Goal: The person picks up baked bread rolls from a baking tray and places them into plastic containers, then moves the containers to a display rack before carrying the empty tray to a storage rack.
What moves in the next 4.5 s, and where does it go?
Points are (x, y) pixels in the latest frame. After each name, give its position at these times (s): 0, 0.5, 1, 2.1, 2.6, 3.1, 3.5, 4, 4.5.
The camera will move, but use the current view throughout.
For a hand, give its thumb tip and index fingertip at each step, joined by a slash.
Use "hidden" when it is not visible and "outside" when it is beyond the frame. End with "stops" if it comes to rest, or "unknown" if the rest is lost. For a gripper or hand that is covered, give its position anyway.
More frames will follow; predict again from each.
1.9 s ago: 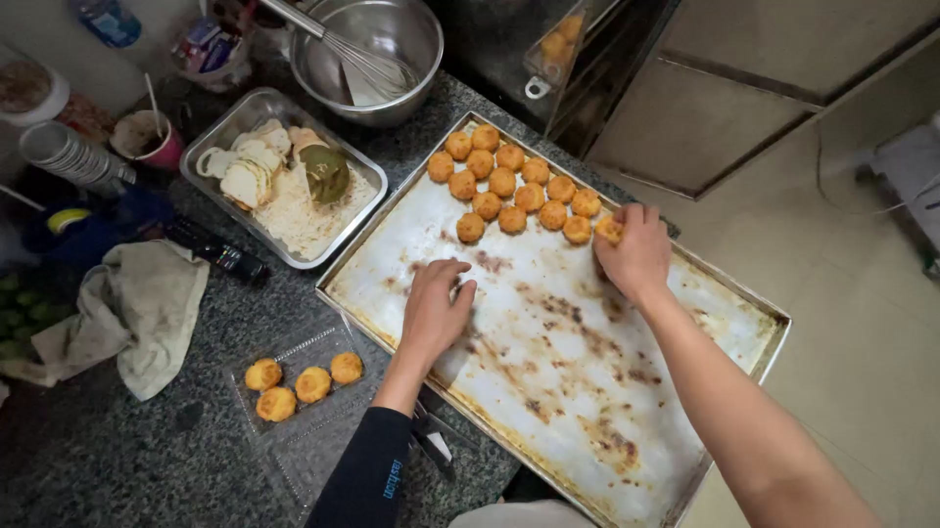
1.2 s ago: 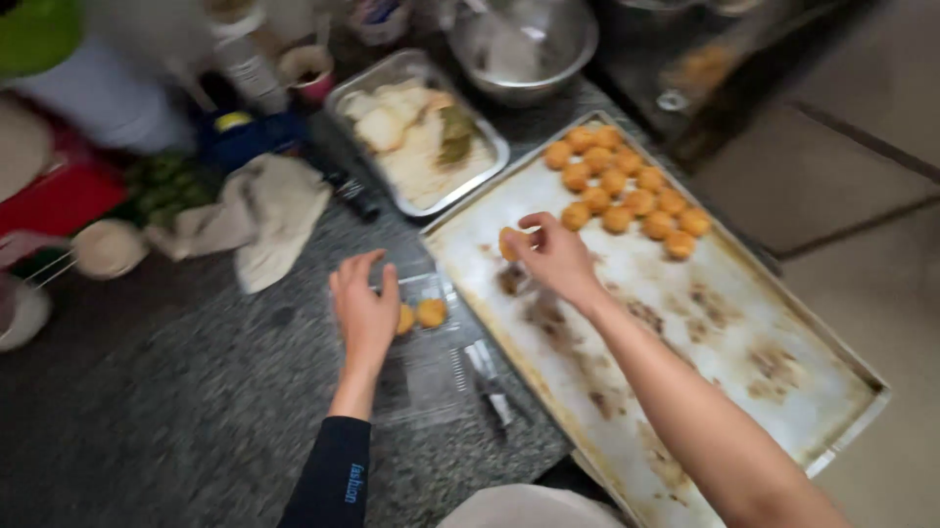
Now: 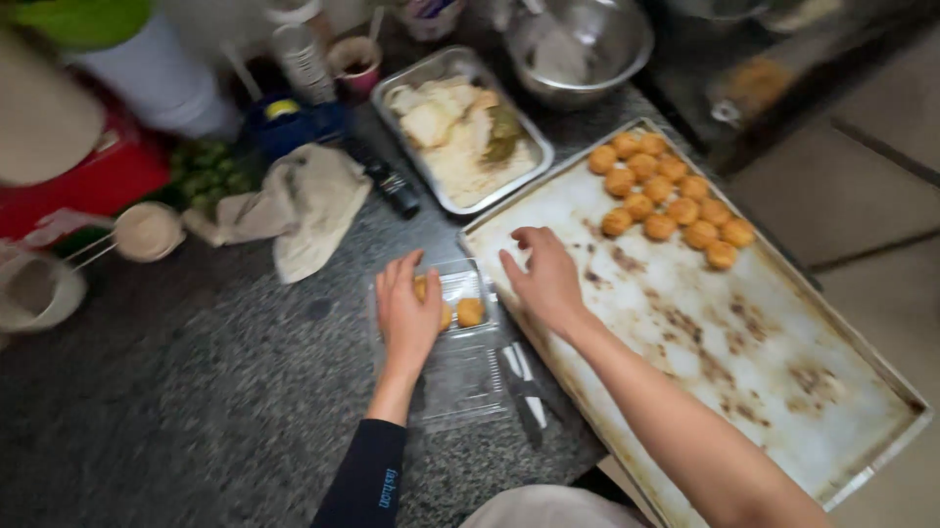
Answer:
clear plastic clamshell container: (452, 346) (446, 381) (446, 381) (446, 381) (446, 381) (446, 381) (446, 381) (438, 367) (428, 362)
golden bread roll: (421, 290) (427, 321) stops
golden bread roll: (660, 227) (660, 227) (662, 250) (561, 269) (466, 295) (452, 298) (451, 302) (438, 306) (438, 306)
golden bread roll: (720, 255) (720, 255) (717, 289) (586, 272) (488, 290) (476, 293) (469, 297) (459, 300) (459, 300)
left hand: (433, 272)/(420, 252) (614, 284)/(612, 253) (655, 265)/(669, 242) (566, 291)/(558, 250) (471, 313)/(466, 278) (449, 317)/(440, 254) (447, 316)/(448, 286) (432, 324)/(433, 302) (473, 455)/(469, 429)
right hand: (502, 255)/(514, 239) (715, 289)/(745, 259) (696, 304)/(732, 266) (580, 289)/(577, 253) (485, 307)/(484, 275) (482, 312)/(479, 268) (479, 314)/(477, 285) (494, 304)/(496, 279) (520, 329)/(523, 325)

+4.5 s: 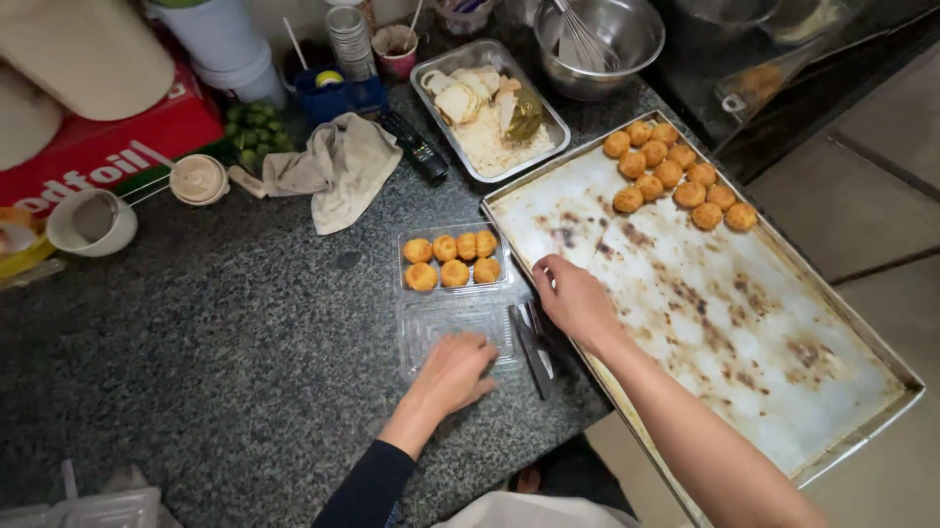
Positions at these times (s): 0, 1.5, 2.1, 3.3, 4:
clear plastic clamshell container: (457, 301) (458, 400) (526, 431) (531, 427) (517, 415)
black and silver stapler: (532, 348) (597, 413) (607, 445) (575, 453) (574, 446)
left hand: (491, 383)/(488, 361) (470, 396)/(442, 360) (529, 440)/(526, 396) (535, 440)/(530, 394) (528, 429)/(519, 384)
right hand: (538, 272)/(540, 273) (621, 383)/(570, 400) (625, 422)/(601, 466) (584, 443)/(602, 482) (585, 435)/(585, 464)

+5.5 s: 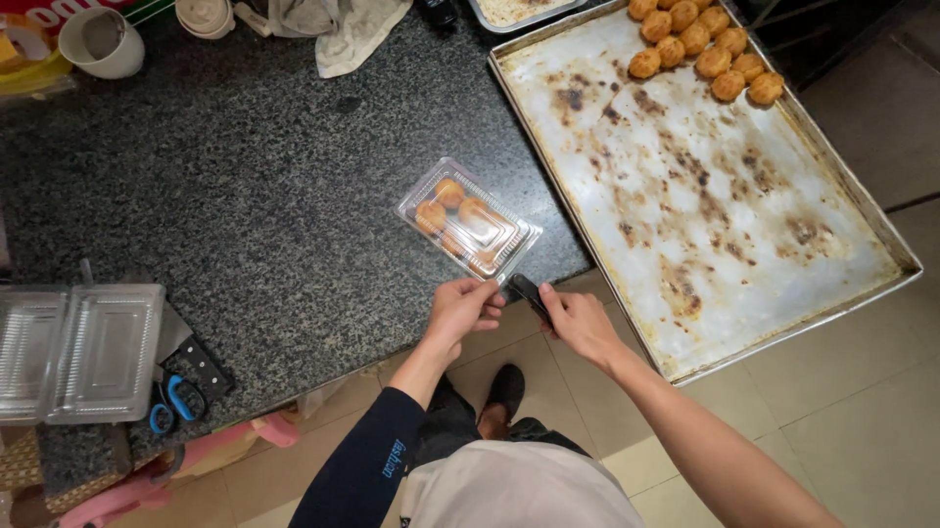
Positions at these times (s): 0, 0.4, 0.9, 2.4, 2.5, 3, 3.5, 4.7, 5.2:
clear plastic clamshell container: (468, 221) (470, 220) (471, 222) (457, 260) (463, 273) (459, 285) (452, 279) (450, 271) (423, 278)
black and silver stapler: (532, 298) (523, 296) (522, 297) (582, 296) (582, 301) (565, 307) (546, 298) (536, 293) (541, 246)
left hand: (492, 281)/(497, 294) (494, 284)/(498, 299) (495, 285)/(498, 299) (502, 231)/(493, 201) (515, 258)/(514, 230) (525, 263)/(522, 263) (523, 267)/(519, 270) (526, 265)/(522, 268) (432, 252)/(412, 223)
right hand: (544, 287)/(550, 328) (535, 284)/(546, 327) (536, 286)/(542, 327) (605, 277)/(573, 314) (605, 280)/(575, 317) (573, 292)/(577, 336) (554, 290)/(566, 321) (544, 289)/(554, 316) (530, 261)/(550, 258)

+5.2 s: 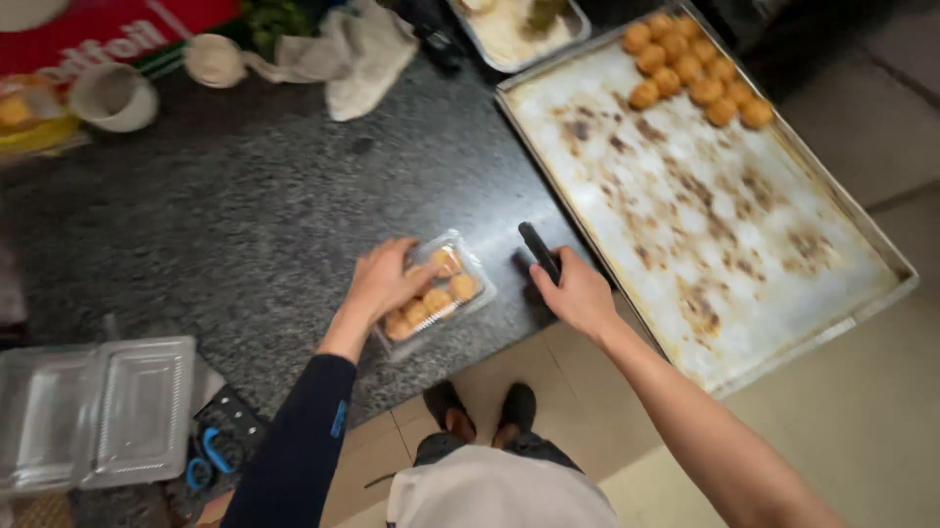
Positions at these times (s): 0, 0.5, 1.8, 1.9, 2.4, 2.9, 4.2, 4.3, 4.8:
clear plastic clamshell container: (430, 293) (351, 304) outside outside hidden hidden hidden hidden hidden
black and silver stapler: (540, 254) (483, 252) (475, 301) stops
left hand: (436, 268)/(416, 241) (332, 306)/(320, 318) outside outside unknown
right hand: (532, 269)/(551, 265) (459, 260)/(475, 232) outside outside unknown

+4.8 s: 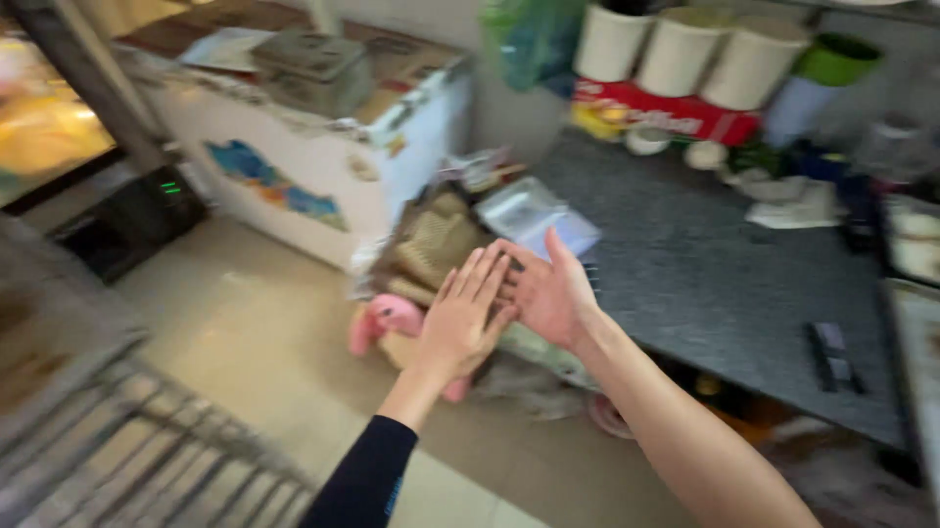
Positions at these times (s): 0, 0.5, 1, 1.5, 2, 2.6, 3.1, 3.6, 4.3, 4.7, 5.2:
clear plastic clamshell container: (538, 219) (538, 219) (532, 215) (534, 215) (528, 214) (620, 129) (744, 217) (803, 266) stops
black and silver stapler: (834, 356) (834, 356) (834, 356) (834, 356) (834, 356) (834, 356) (795, 317) (851, 329) (837, 353) stops
left hand: (515, 311)/(502, 255) (567, 250)/(558, 238) (578, 246)/(565, 240) (576, 250)/(568, 248) (562, 201)/(557, 205) (635, 148)/(635, 139) (750, 239)/(757, 235) (796, 290)/(804, 289) (893, 265)/(892, 259) (916, 276)/(912, 274) (891, 262)/(886, 262)
right hand: (554, 229)/(490, 244) (730, 216)/(698, 223) (669, 212)/(659, 218) (615, 223)/(610, 227) (557, 252)/(549, 236) (606, 204)/(606, 190) (778, 305)/(808, 281) (847, 329)/(884, 315) outside outside outside

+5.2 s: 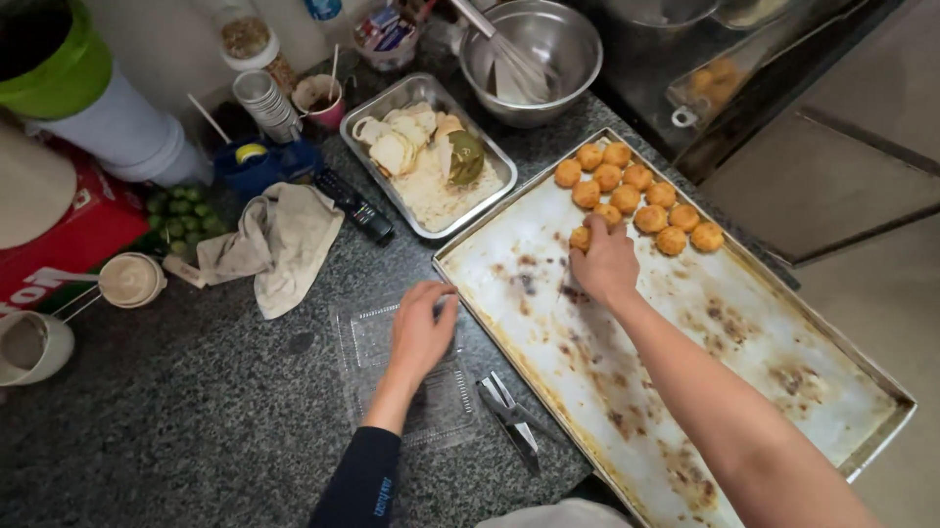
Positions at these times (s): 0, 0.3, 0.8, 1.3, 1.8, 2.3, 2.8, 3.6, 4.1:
golden bread roll: (582, 238) (498, 237) (364, 313) (354, 326) (361, 336) stops
golden bread roll: (605, 217) (605, 217) (605, 217) (605, 217) (605, 217) (609, 207) (512, 218) (374, 324) (383, 325)
left hand: (453, 299)/(451, 291) (357, 284)/(357, 277) (329, 312)/(320, 289) (326, 314)/(320, 291) (428, 273)/(426, 254) (492, 265)/(485, 234) (396, 269)/(384, 243) (354, 308)/(341, 281) (459, 264)/(457, 245)
right hand: (571, 251)/(589, 220) (494, 246)/(515, 222) (371, 329)/(371, 296) (367, 338)/(368, 310) (509, 232)/(510, 227) (593, 224)/(617, 193) (512, 224)/(521, 204) (393, 337)/(392, 308) (544, 221)/(556, 201)

